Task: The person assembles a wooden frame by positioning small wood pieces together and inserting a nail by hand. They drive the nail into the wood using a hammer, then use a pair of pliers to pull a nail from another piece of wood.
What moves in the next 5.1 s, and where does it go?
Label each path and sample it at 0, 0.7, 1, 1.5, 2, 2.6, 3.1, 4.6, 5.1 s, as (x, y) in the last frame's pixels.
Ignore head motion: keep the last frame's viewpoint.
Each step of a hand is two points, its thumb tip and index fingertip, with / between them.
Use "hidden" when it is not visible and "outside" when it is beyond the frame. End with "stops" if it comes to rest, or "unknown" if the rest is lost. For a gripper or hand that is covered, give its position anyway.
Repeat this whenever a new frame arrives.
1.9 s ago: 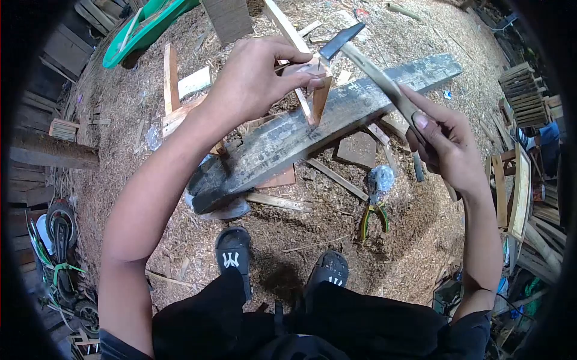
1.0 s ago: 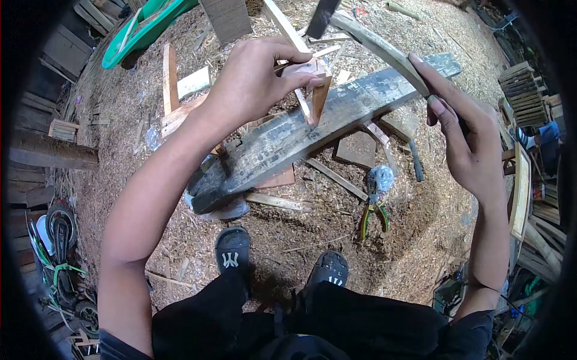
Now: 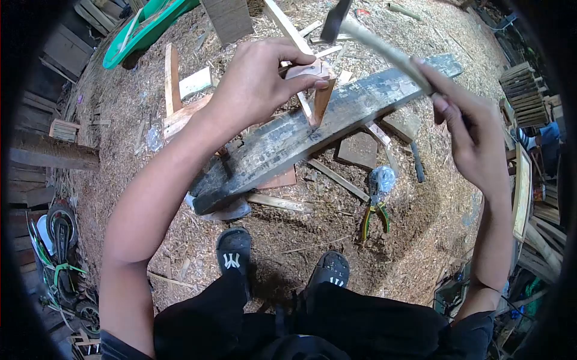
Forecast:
hammer with wooden handle: (380, 48) (369, 64) (371, 61) (371, 65) (370, 67) (369, 66) (373, 83) (381, 82) (381, 81)
wooden frame: (322, 94) (322, 95) (322, 95) (323, 95) (321, 97) (322, 98) (322, 99) (323, 104) (323, 107)
right hand: (439, 99)/(417, 66) (444, 97)/(420, 63) (436, 98)/(413, 70) (445, 98)/(423, 65) (446, 101)/(423, 65) (436, 98)/(412, 63) (414, 104)/(391, 82) (412, 98)/(388, 82) (411, 96)/(389, 81)

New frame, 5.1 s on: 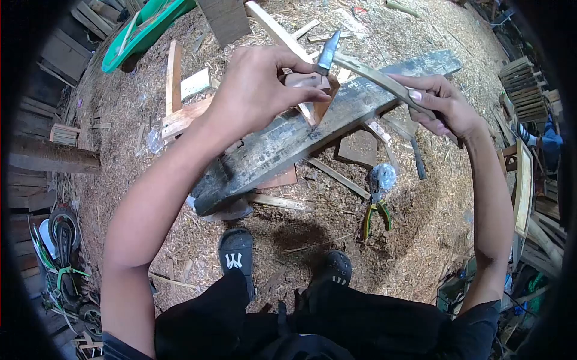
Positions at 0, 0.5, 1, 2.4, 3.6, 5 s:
hammer with wooden handle: (379, 78) (379, 74) (373, 56) (325, 63) (324, 70) (322, 64)
wooden frame: (321, 105) (320, 106) (324, 86) (317, 89) (315, 97) (315, 90)
left hand: (316, 91)/(305, 71) (318, 94)/(309, 70) (315, 95)/(308, 66) (299, 87)/(305, 63) (307, 83)/(317, 66) (300, 90)/(295, 70)
right hand: (409, 93)/(386, 78) (408, 92)/(387, 73) (355, 81)/(351, 64) (317, 104)/(311, 87) (311, 104)/(308, 88) (314, 108)/(310, 89)

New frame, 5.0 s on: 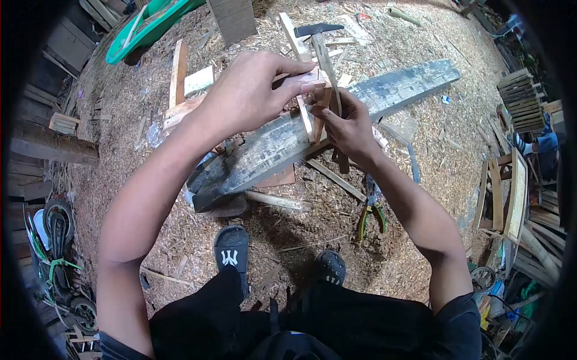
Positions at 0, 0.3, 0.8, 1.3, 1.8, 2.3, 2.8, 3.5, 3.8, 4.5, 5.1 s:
hammer with wooden handle: (327, 68) (327, 69) (366, 60) (355, 74) (359, 67) (357, 63) (368, 52) (356, 60) (356, 64) (347, 70) (348, 62)
wooden frame: (320, 93) (321, 91) (321, 94) (322, 98) (322, 99) (323, 99) (321, 102) (322, 105) (320, 110) (322, 110) (319, 103)
left hand: (307, 92)/(303, 73) (304, 89)/(297, 72) (299, 92)/(292, 78) (302, 91)/(297, 70) (300, 91)/(296, 70) (303, 94)/(300, 71) (304, 94)/(298, 70) (306, 100)/(295, 75) (310, 104)/(301, 77) (305, 107)/(298, 83) (302, 101)/(292, 80)
right hand: (318, 110)/(314, 92) (320, 107)/(317, 95) (392, 80)/(377, 66) (379, 87)/(363, 76) (382, 82)/(367, 71) (379, 76)/(364, 66) (390, 76)/(376, 55) (383, 82)/(371, 60) (374, 76)/(372, 76) (364, 77)/(359, 70) (366, 72)/(361, 64)

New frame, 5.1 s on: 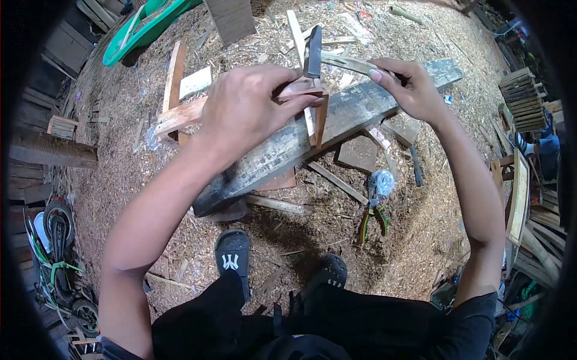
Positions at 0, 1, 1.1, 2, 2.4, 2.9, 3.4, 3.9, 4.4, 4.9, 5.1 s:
hammer with wooden handle: (352, 64) (331, 74) (331, 74) (333, 80) (335, 81) (331, 80) (332, 85) (328, 77) (328, 82) (375, 90) (370, 79)
wooden frame: (321, 108) (320, 93) (321, 92) (322, 96) (323, 93) (319, 89) (318, 95) (315, 89) (312, 92) (301, 82) (301, 83)
left hand: (303, 107)/(293, 84) (302, 90)/(307, 69) (305, 89)/(315, 66) (304, 88)/(329, 68) (311, 93)/(319, 67) (313, 96)/(300, 68) (312, 103)/(304, 78) (315, 92)/(303, 69) (305, 91)/(302, 70) (304, 94)/(296, 76) (307, 94)/(296, 76)
right hand: (371, 74)/(365, 65) (321, 112)/(319, 88) (324, 109)/(320, 87) (322, 110)/(317, 86) (323, 108)/(319, 88) (320, 110)/(316, 89) (324, 116)/(321, 95) (325, 114)/(323, 93) (329, 112)/(328, 93) (432, 136)/(403, 84) (438, 120)/(403, 62)

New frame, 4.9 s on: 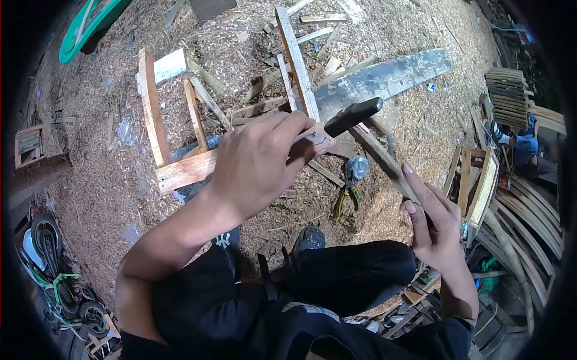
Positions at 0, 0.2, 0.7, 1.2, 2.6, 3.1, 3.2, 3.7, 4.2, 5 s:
hammer with wooden handle: (379, 153) (379, 149) (391, 147) (427, 133) (446, 144) (461, 152) (373, 166) (372, 165) (370, 164) (405, 157)
wooden frame: (312, 135) (313, 137) (314, 137) (316, 137) (319, 135) (320, 136) (313, 141) (312, 141) (317, 113) (320, 141)
left hand: (315, 150)/(306, 126) (318, 152)/(307, 128) (321, 154)/(309, 126) (320, 154)/(308, 130) (320, 152)/(310, 126) (321, 152)/(313, 125) (323, 155)/(314, 128) (327, 149)/(313, 127) (324, 154)/(313, 131) (323, 157)/(313, 130)
right hand: (413, 203)/(406, 165) (421, 200)/(415, 157) (424, 197)/(415, 157) (442, 188)/(446, 146) (440, 196)/(451, 162) (427, 204)/(427, 175) (427, 207)/(423, 184) (420, 202)/(413, 169) (409, 200)/(405, 168) (422, 200)/(420, 168)

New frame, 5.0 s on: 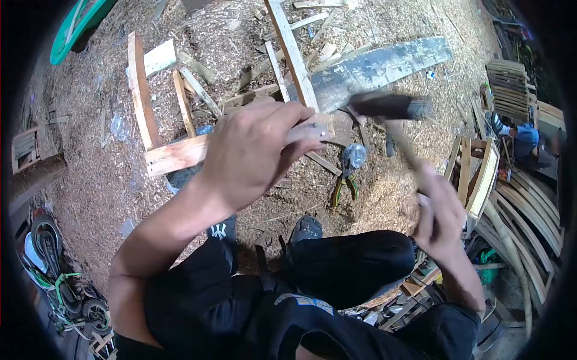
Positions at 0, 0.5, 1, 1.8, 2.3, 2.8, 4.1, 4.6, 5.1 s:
hammer with wooden handle: (404, 146) (447, 155) (362, 157) (336, 89) (352, 97) stops
wooden frame: (311, 129) (309, 130) (301, 143) (303, 142) (301, 129) (292, 110) (294, 98) stops
left hand: (314, 146)/(303, 117) (312, 144)/(304, 115) (317, 156)/(307, 124) (299, 164)/(296, 110) (307, 162)/(309, 111) (281, 151)/(283, 105) (356, 189)/(400, 181) (322, 179)/(340, 163) (307, 169)/(319, 153)
right hand: (423, 193)/(420, 158) (426, 199)/(444, 173) (407, 205)/(390, 176) (334, 128)/(339, 100) (305, 147)/(300, 127) (295, 131)/(296, 113) (389, 184)/(389, 173) (356, 200)/(360, 188) (353, 192)/(357, 183)

